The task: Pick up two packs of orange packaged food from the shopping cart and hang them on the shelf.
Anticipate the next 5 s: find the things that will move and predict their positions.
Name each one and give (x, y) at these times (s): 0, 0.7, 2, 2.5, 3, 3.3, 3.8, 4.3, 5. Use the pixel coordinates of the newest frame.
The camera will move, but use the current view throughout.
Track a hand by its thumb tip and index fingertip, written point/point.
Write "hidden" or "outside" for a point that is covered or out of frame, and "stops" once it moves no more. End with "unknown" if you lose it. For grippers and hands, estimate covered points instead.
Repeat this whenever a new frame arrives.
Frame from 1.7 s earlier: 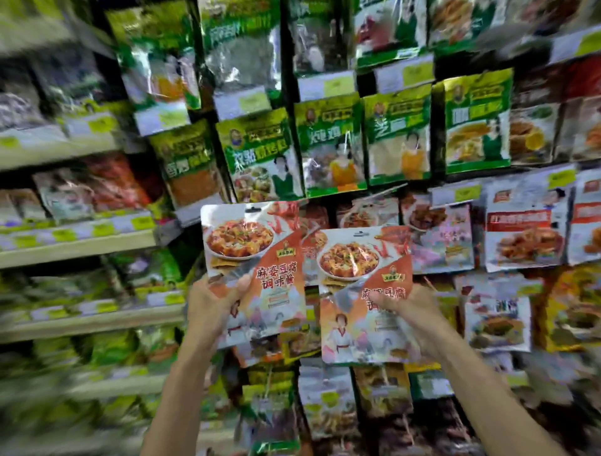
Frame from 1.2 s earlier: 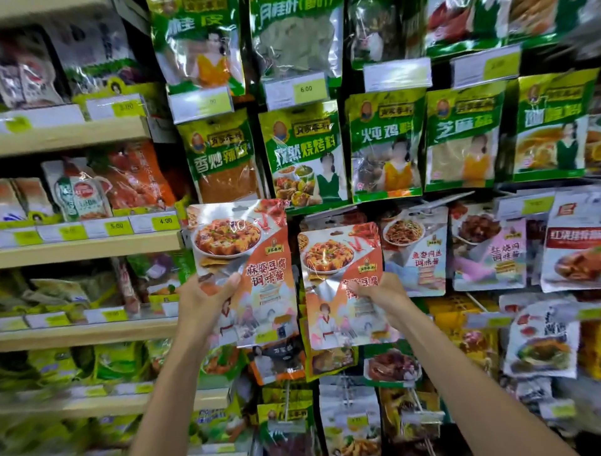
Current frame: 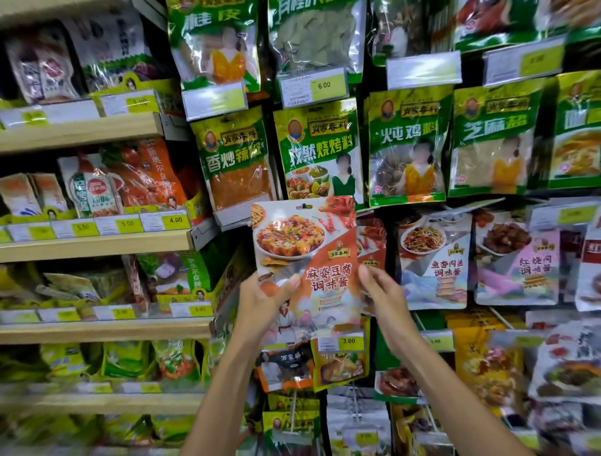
orange mapo tofu sauce packet: (308, 268) (363, 304) (350, 271) (351, 267) (358, 284) stops
left hand: (301, 277)/(296, 269) (306, 79)/(296, 55) (319, 90)/(308, 65) (315, 115)/(311, 94) (477, 377)/(490, 392) outside outside outside outside
right hand: (355, 269)/(351, 268) (375, 305)/(377, 307) (358, 270)/(367, 279) (380, 271)/(385, 271) outside outside outside outside outside

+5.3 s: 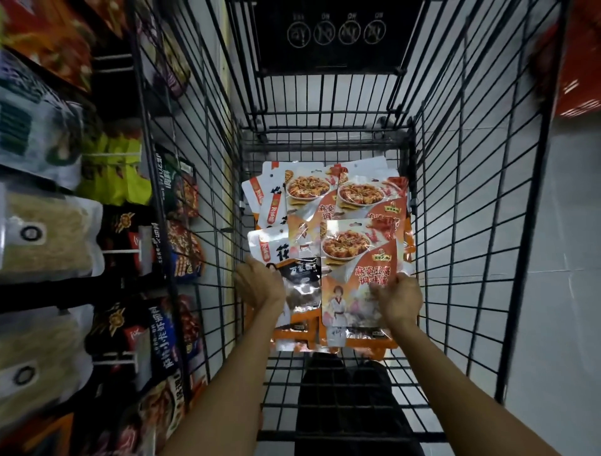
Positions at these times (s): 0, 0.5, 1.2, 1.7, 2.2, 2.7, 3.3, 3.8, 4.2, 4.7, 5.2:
orange mapo tofu sauce packet: (359, 275) (360, 271) (368, 276) (376, 256) (397, 297) hidden hidden hidden hidden hidden hidden
orange mapo tofu sauce packet: (310, 205) (312, 205) (311, 210) (270, 213) hidden hidden hidden hidden hidden hidden hidden
left hand: (274, 267)/(251, 257) (313, 222)/(292, 222) (324, 214)/(297, 209) (276, 217)/(255, 213) unknown
right hand: (369, 283)/(384, 283) (372, 282)/(381, 281) (368, 285)/(378, 285) (377, 272)/(380, 265) (459, 416)/(386, 292) unknown

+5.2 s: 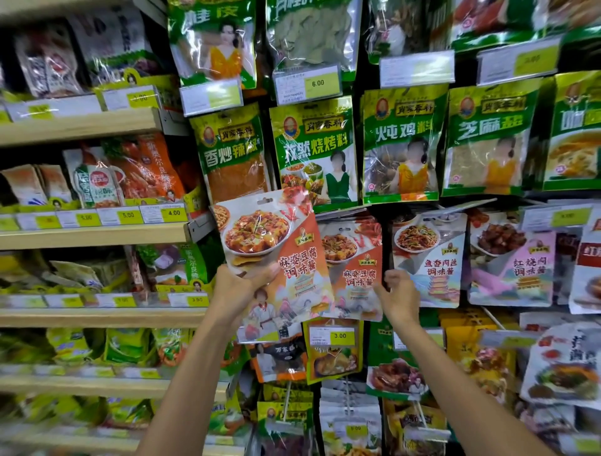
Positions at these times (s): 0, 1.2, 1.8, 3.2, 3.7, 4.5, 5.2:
orange mapo tofu sauce packet: (273, 263) (359, 277) (350, 268) (354, 263) hidden hidden hidden
left hand: (279, 267)/(274, 272) (315, 84)/(307, 65) (315, 89)/(306, 64) (441, 292)/(440, 290) outside outside outside
right hand: (374, 279)/(382, 277) (370, 277)/(372, 278) (360, 268)/(363, 270) (524, 349)/(511, 348) outside outside outside

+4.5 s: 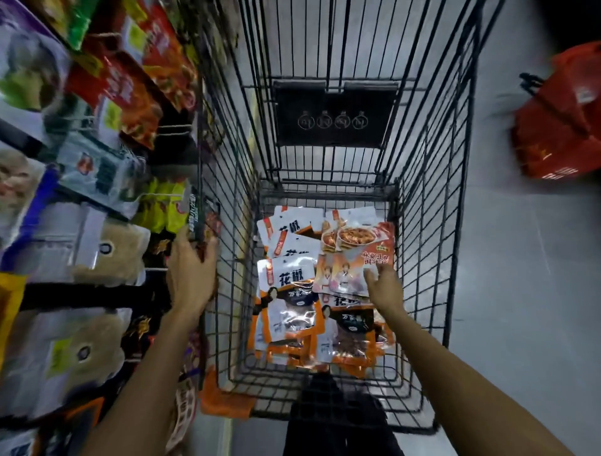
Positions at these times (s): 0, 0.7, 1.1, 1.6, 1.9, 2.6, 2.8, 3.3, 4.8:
orange mapo tofu sauce packet: (363, 257) (359, 254) (377, 241) (432, 183) (427, 182) (427, 196) (434, 196) (425, 218) hidden
orange mapo tofu sauce packet: (327, 261) (327, 261) (327, 261) (347, 261) (346, 262) (339, 254) (321, 248) (201, 297) hidden
left hand: (213, 236)/(185, 224) (209, 231)/(208, 231) (204, 234)/(194, 221) (340, 259)/(318, 253) (345, 265)/(315, 250) (344, 267)/(330, 262) (328, 256)/(310, 259) (208, 297)/(197, 313) unknown
right hand: (367, 269)/(374, 269) (359, 269)/(371, 267) (378, 256)/(383, 248) (428, 206)/(432, 199) (421, 206)/(423, 200) (419, 209)/(425, 214) (427, 210)/(431, 213) (415, 245)/(421, 246) unknown

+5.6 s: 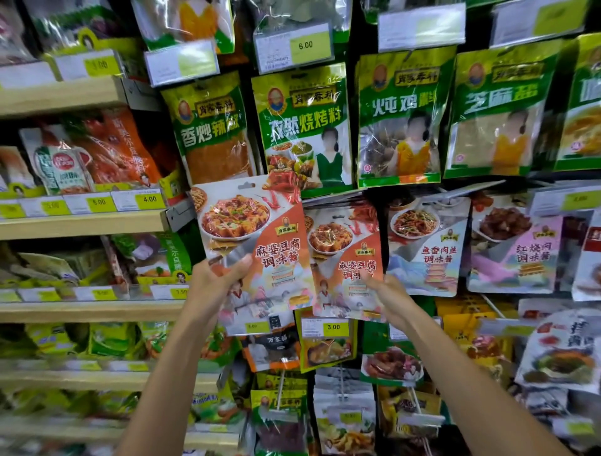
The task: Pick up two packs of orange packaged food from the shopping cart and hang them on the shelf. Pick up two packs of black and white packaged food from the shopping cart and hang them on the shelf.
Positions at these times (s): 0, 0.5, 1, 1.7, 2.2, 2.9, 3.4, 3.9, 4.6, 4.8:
orange mapo tofu sauce packet: (345, 261) (356, 256) (356, 256) hidden hidden hidden hidden hidden hidden hidden
orange mapo tofu sauce packet: (254, 249) (284, 264) (343, 284) (344, 267) (342, 262) (339, 255) (335, 236) stops
left hand: (253, 259)/(252, 256) (279, 276)/(278, 278) (334, 293)/(332, 292) (286, 74)/(274, 38) (291, 54)/(273, 23) (290, 52)/(276, 21) (399, 222)/(398, 209) outside outside outside
right hand: (356, 268)/(356, 273) (376, 274)/(375, 274) (353, 291)/(352, 289) (350, 271)/(353, 273) (349, 264)/(352, 267) (348, 262)/(351, 268) (450, 319)/(447, 314) outside outside outside

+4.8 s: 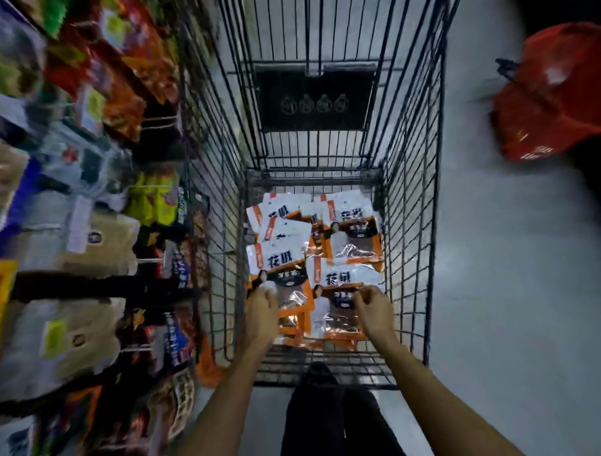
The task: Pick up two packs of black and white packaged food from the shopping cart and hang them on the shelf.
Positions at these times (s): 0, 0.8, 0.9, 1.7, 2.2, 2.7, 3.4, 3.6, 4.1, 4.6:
black and white peppercorn packet: (340, 299) (336, 297) (338, 294) (329, 252) hidden hidden hidden hidden hidden hidden
black and white peppercorn packet: (280, 276) (282, 271) (282, 268) (201, 279) hidden hidden hidden hidden hidden hidden
left hand: (270, 291)/(270, 293) (284, 283)/(260, 280) (285, 281)/(270, 276) (203, 288)/(187, 286) unknown
right hand: (357, 292)/(354, 295) (335, 299)/(343, 299) (336, 297)/(340, 296) (331, 251)/(343, 261) unknown

